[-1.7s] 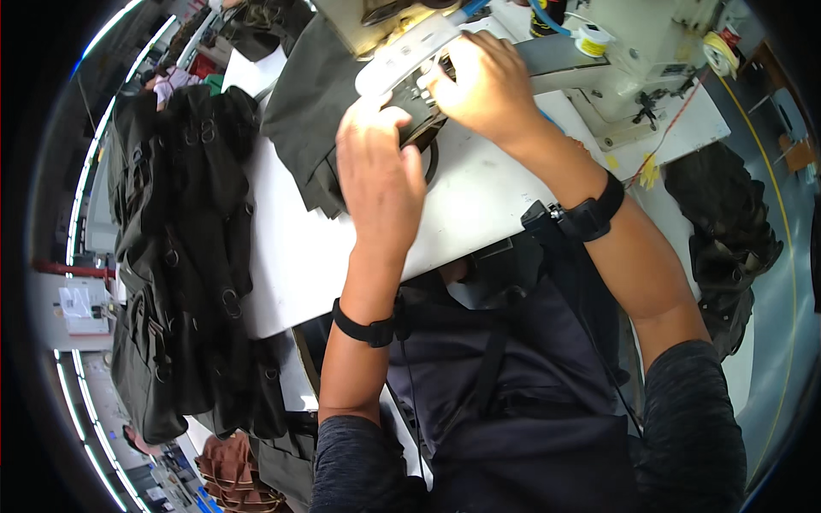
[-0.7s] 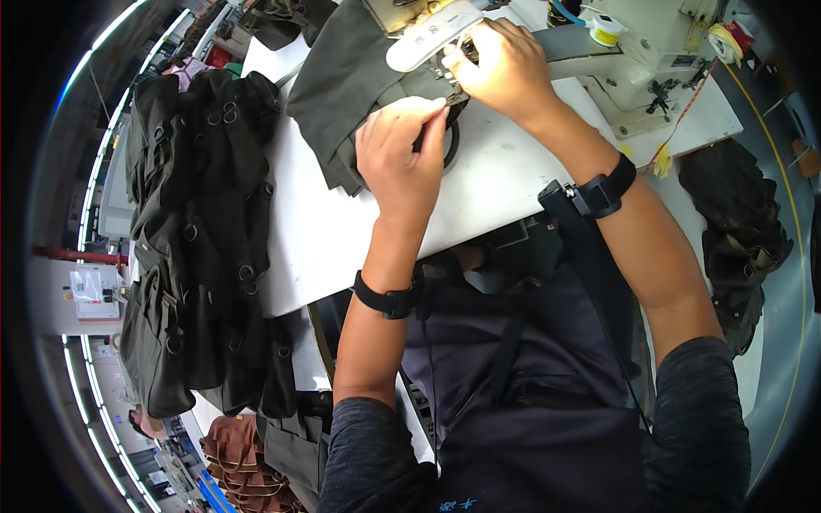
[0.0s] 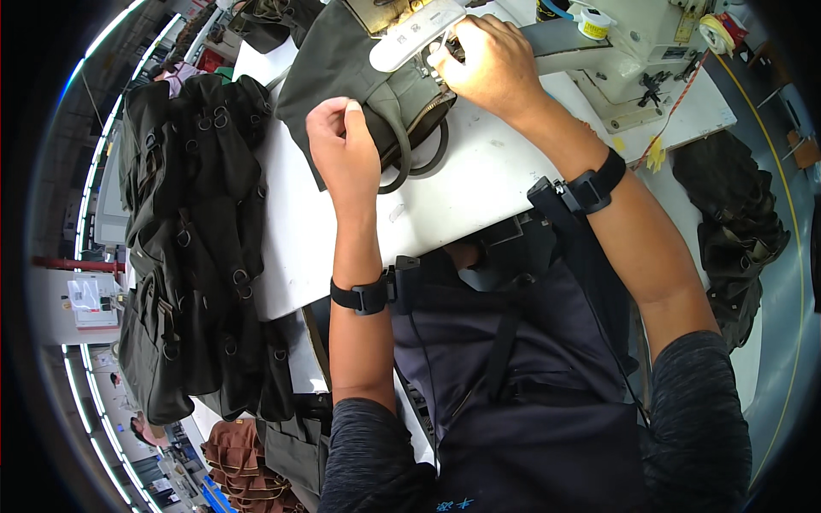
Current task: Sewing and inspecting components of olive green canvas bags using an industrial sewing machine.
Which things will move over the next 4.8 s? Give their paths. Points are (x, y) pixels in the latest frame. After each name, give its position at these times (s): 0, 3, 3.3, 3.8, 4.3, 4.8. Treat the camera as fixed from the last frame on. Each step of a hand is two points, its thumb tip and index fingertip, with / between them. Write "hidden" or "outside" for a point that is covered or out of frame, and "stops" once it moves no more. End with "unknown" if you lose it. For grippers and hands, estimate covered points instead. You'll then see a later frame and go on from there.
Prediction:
olive green canvas bag with handles and zipper: (357, 85) (356, 98) (353, 97) (347, 95) stops
left hand: (362, 99)/(352, 98) (401, 120)/(416, 89) (402, 119)/(420, 90) (404, 119)/(422, 93) (406, 120)/(424, 90) (411, 114)/(424, 91)

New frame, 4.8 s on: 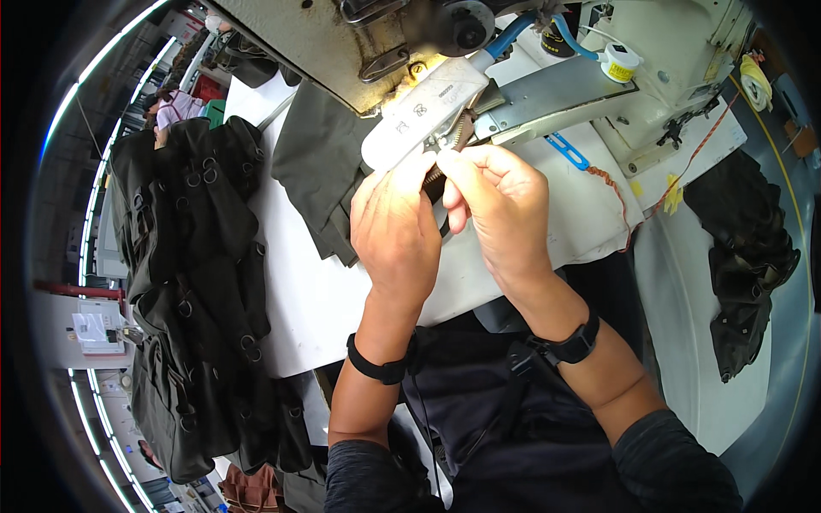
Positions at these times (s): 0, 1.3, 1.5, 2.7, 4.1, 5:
olive green canvas bag with handles and zipper: (336, 167) (336, 165) (330, 164) (385, 235) (424, 285) (426, 286)
left hand: (415, 180)/(429, 157) (417, 166)/(418, 159) (416, 167)/(419, 159) (361, 163)/(361, 146) (418, 166)/(413, 149) (417, 164)/(416, 157)
right hand: (446, 155)/(443, 167) (449, 111)/(445, 125) (446, 115)/(448, 131) (404, 117)/(402, 118) (478, 214)/(463, 208) (474, 215)/(458, 210)

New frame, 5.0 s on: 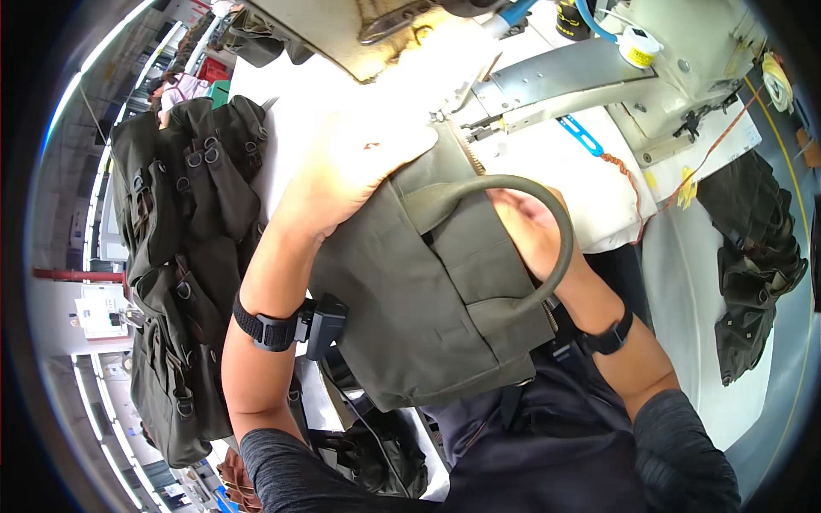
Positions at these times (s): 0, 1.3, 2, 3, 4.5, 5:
olive green canvas bag with handles and zipper: (430, 269) (418, 260) (434, 277) (415, 275) (426, 235) (410, 211)
left hand: (423, 142)/(423, 135) (403, 146)/(403, 109) (515, 320)/(523, 306) (496, 323)/(502, 325) (486, 288)/(474, 220) (480, 226)/(454, 165)
right hand: (483, 197)/(466, 192) (473, 181)/(466, 161) (526, 287)/(529, 305) (507, 296)/(507, 323) (523, 307)/(507, 335) (501, 247)/(507, 291)

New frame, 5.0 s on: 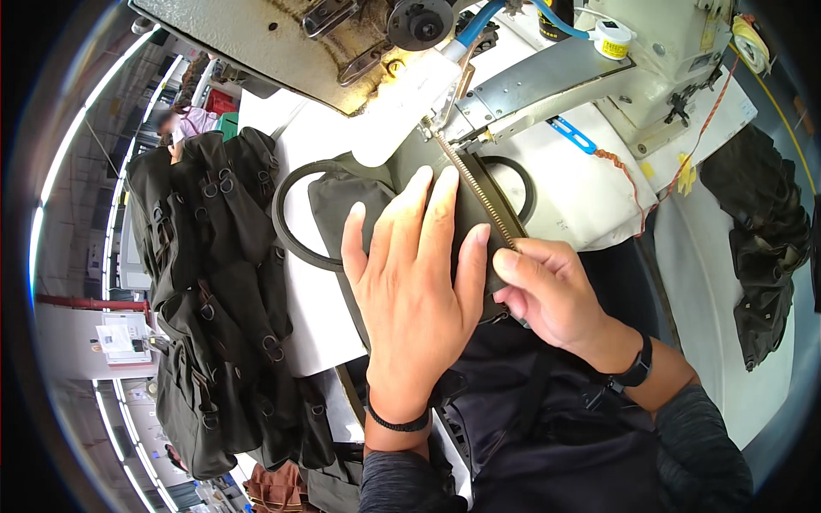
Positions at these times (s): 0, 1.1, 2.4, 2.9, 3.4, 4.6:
olive green canvas bag with handles and zipper: (410, 224) (385, 215) (373, 200) (365, 183) (360, 169) (363, 177)
left hand: (476, 233)/(447, 179) (473, 213)/(446, 165) (455, 208)/(432, 172) (440, 184)/(438, 176) (431, 163)/(424, 156) (416, 147)/(414, 135)
right hand: (499, 251)/(509, 292) (482, 221)/(486, 257) (448, 158)/(449, 187) (453, 163)/(452, 191) (450, 148)/(447, 173) (441, 112)/(446, 126)

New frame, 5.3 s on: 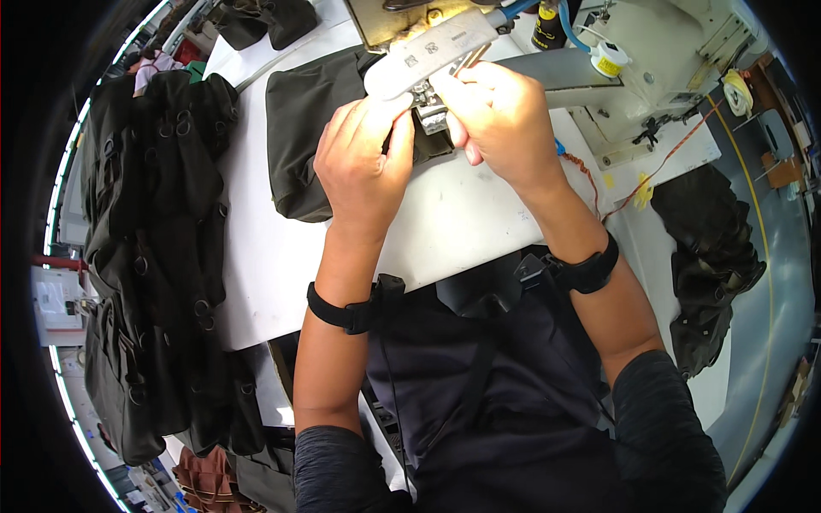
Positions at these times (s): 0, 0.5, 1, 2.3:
olive green canvas bag with handles and zipper: (344, 126) (348, 125) (357, 145) (351, 199)
left hand: (403, 113)/(400, 106) (369, 164)/(352, 128) (314, 204)/(298, 147) (403, 104)/(389, 95)
right hand: (440, 81)/(440, 97) (437, 84)/(436, 100) (416, 90)/(409, 104) (502, 118)/(485, 98)

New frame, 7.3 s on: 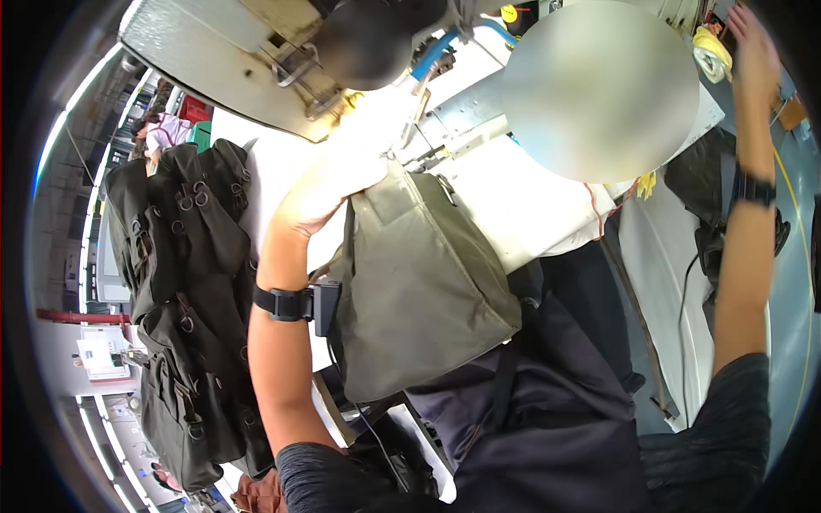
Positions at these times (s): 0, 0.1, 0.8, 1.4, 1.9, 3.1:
olive green canvas bag with handles and zipper: (417, 276) (420, 277) (419, 285) (429, 278) (440, 260) (417, 265)
left hand: (373, 171)/(380, 145) (370, 172)/(377, 150) (384, 201)/(358, 198) (400, 183)/(385, 151) (400, 182)/(400, 139) (371, 164)/(374, 100)

